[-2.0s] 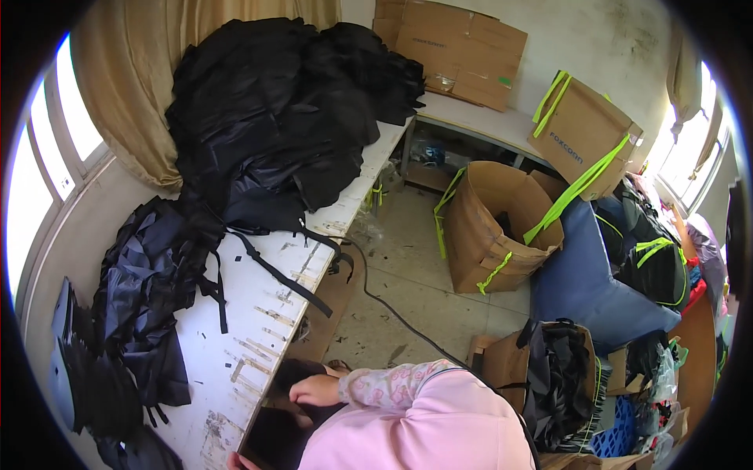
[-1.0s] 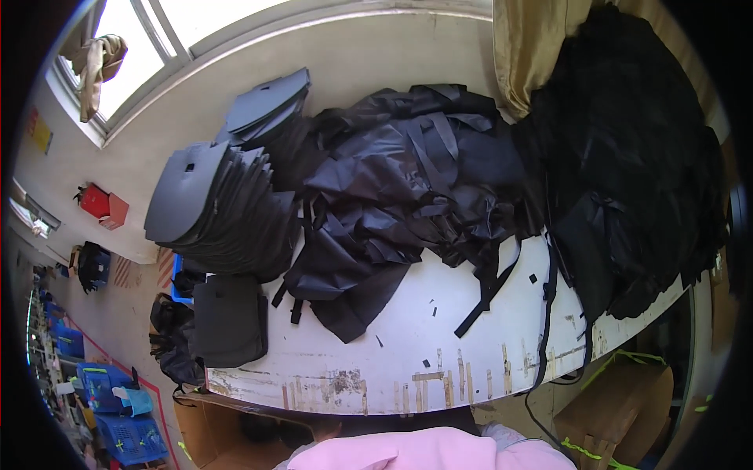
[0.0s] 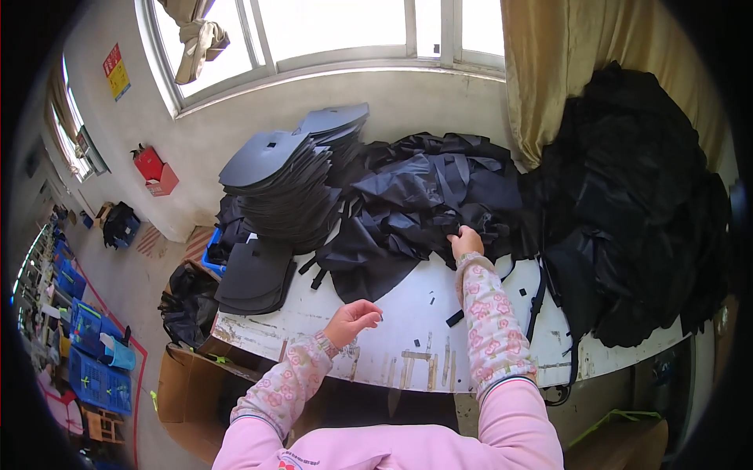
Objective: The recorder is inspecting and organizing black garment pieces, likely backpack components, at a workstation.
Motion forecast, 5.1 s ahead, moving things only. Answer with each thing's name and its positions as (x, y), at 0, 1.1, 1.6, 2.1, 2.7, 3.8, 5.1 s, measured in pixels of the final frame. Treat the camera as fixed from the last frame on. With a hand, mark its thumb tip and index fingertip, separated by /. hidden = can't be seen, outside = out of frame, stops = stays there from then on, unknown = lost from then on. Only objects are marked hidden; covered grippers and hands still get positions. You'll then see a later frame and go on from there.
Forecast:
black fabric piece with strap: (453, 226) (371, 346) (406, 379) (379, 358) (370, 369) (342, 360) (363, 356)
dark gray slotted foam panel: (254, 275) (254, 275) (254, 275) (254, 275) (254, 275) (254, 275) (277, 261)
left hand: (374, 314)/(379, 312) (344, 347)/(338, 333) (397, 381)/(409, 371) (299, 343)/(294, 327) (279, 345)/(273, 330) (314, 306)/(330, 288) (260, 295)/(262, 277)
right hand: (448, 238)/(456, 236) (409, 391)/(420, 387) (440, 406)/(438, 401) (486, 376)/(482, 373) (472, 351)/(466, 349) (357, 330)/(355, 304) (388, 326)/(386, 325)

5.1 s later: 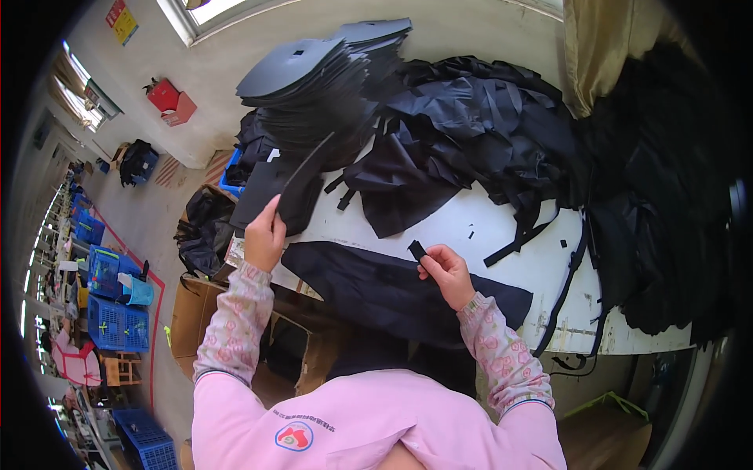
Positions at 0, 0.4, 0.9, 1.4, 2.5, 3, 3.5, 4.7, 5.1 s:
black fabric piece with strap: (394, 294) (404, 304) (355, 269) (351, 274) (393, 292) (390, 307) stops
black fabric piece with strap: hidden hidden hidden hidden hidden hidden hidden (478, 163) (442, 106)
dark gray slotted foam panel: (301, 179) (380, 235) (417, 284) (425, 292) (444, 310) (448, 311) (450, 309) (457, 308) (457, 308)
left hand: (279, 217)/(282, 197) (334, 267)/(344, 249) (375, 317)/(393, 289) (413, 264)/(411, 257) (349, 278)/(342, 268) (403, 259)/(405, 239) (440, 288)/(457, 275) (443, 335)/(458, 293) (432, 277)/(431, 238)
right hand: (422, 260)/(420, 259) (426, 258)/(429, 259) (423, 266)/(427, 259) (449, 275)/(444, 262) (468, 287)/(478, 274) (474, 290)/(486, 277) (475, 293)/(488, 277) (482, 191)/(486, 188) (450, 119)/(452, 123)

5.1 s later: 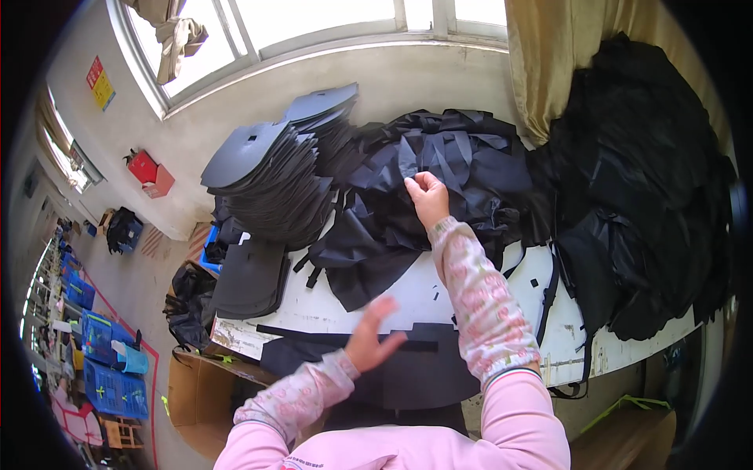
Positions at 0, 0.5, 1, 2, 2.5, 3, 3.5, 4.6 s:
black fabric piece with strap: (409, 170) (398, 242) (421, 269) (359, 395) (393, 361) (377, 357) (365, 360) (344, 359)
left hand: (413, 340)/(407, 304) (398, 241)/(393, 212) (443, 288)/(433, 208) (251, 355)/(253, 346) (303, 332)/(298, 324) (285, 322)/(284, 310) (309, 320)/(309, 308) (288, 274)/(276, 263)
right hand: (419, 182)/(421, 185) (400, 273)/(405, 236) (432, 268)/(442, 234) (489, 429)/(473, 424) (502, 342)/(495, 330) (441, 393)/(434, 354) (386, 355)/(378, 326) (359, 339)/(358, 336)

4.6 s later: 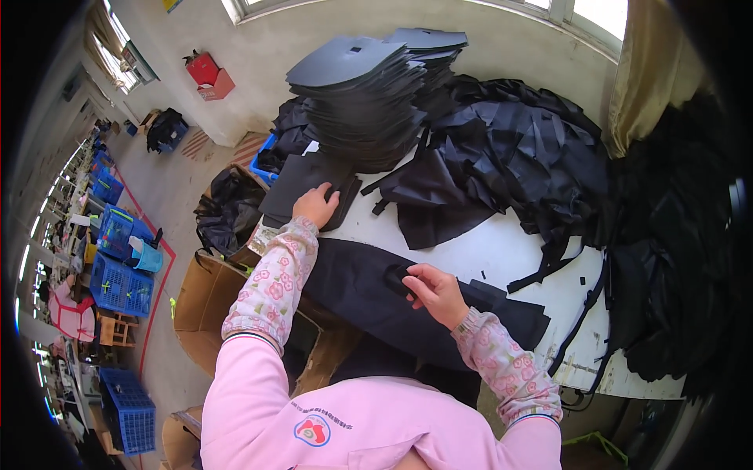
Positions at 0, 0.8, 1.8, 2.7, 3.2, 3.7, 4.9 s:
black fabric piece with strap: (382, 300) (412, 312) (360, 273) (403, 316) stops
dark gray slotted foam panel: (308, 188) (430, 263) (445, 302) (482, 329) (489, 332) (491, 332) (498, 329)
left hand: (338, 200)/(326, 186) (373, 277)/(391, 263) (434, 278)/(437, 272) (468, 292)/(476, 272) (469, 309)/(480, 305) (469, 310)/(486, 301) (466, 309)/(481, 284)
right hand: (408, 282)/(406, 279) (445, 261)/(449, 260) (454, 293)/(439, 289) (490, 316)/(494, 280) (494, 319)/(497, 286) (496, 316)/(498, 284) (494, 196)/(498, 192)

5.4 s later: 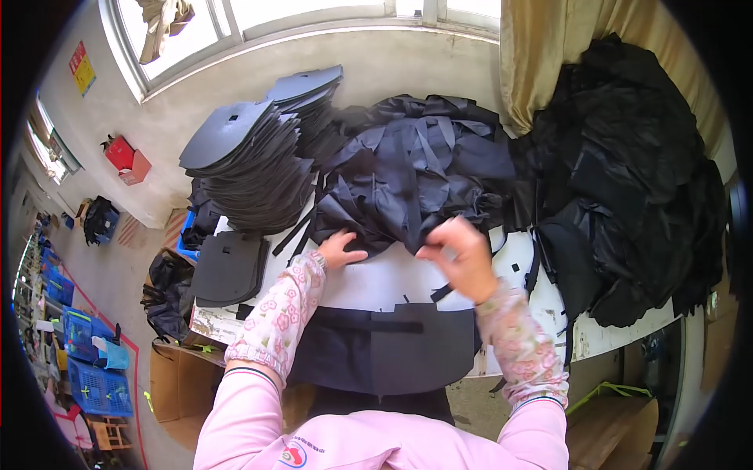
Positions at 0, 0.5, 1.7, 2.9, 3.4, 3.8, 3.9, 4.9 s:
black fabric piece with strap: (418, 217) (420, 213) (438, 339) (516, 362) (483, 352) (309, 387) (237, 380) (316, 390)
left hand: (364, 257)/(356, 235) (413, 233)/(399, 222) (461, 296)/(443, 272) (428, 422)/(434, 358) (372, 379)/(373, 369) (228, 367)/(230, 360) (232, 358)/(234, 348) (202, 350)/(205, 344)
right hand: (423, 253)/(434, 242) (468, 158)/(479, 152) (493, 241)/(450, 225) (513, 271)/(545, 266) (565, 278)/(585, 284) (464, 389)/(461, 378) (420, 398)/(412, 371) (426, 390)/(425, 382)

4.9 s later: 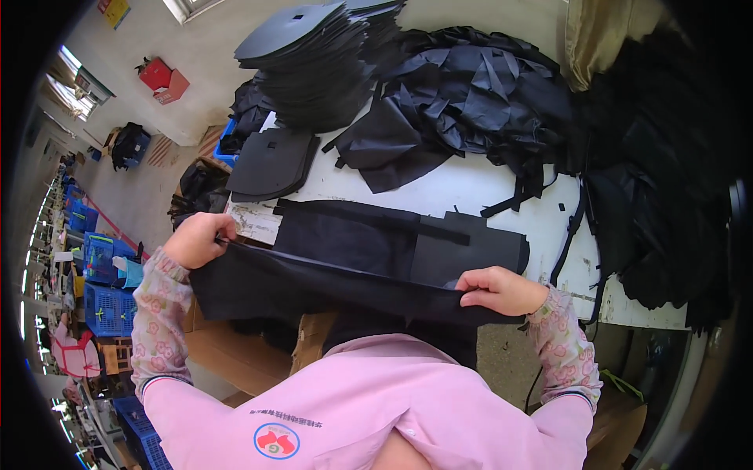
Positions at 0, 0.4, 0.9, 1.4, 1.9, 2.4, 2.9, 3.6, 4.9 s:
black fabric piece with strap: (347, 290) (397, 252) (402, 256) (391, 254) (383, 261) (366, 250) (389, 256) (330, 231) (378, 257)
dark gray slotted foam panel: (272, 162) (272, 162) (272, 162) (272, 162) (272, 162) (274, 160) (357, 176) (416, 251) (461, 265)
left hand: (224, 244)/(228, 237) (319, 196)/(325, 189) (316, 207)/(320, 202) (285, 206)/(290, 198) (390, 207)/(383, 193) (301, 186)/(282, 169) (309, 189)/(319, 168) (415, 229)/(412, 217) (446, 246)/(470, 229)
right hand: (463, 304)/(463, 296) (500, 246)/(508, 241) (508, 246)/(513, 238) (451, 295)/(449, 252) (374, 214)/(369, 192) (390, 219)/(389, 225) (404, 198)/(406, 196) (435, 223)/(418, 230) (479, 247)/(486, 212)

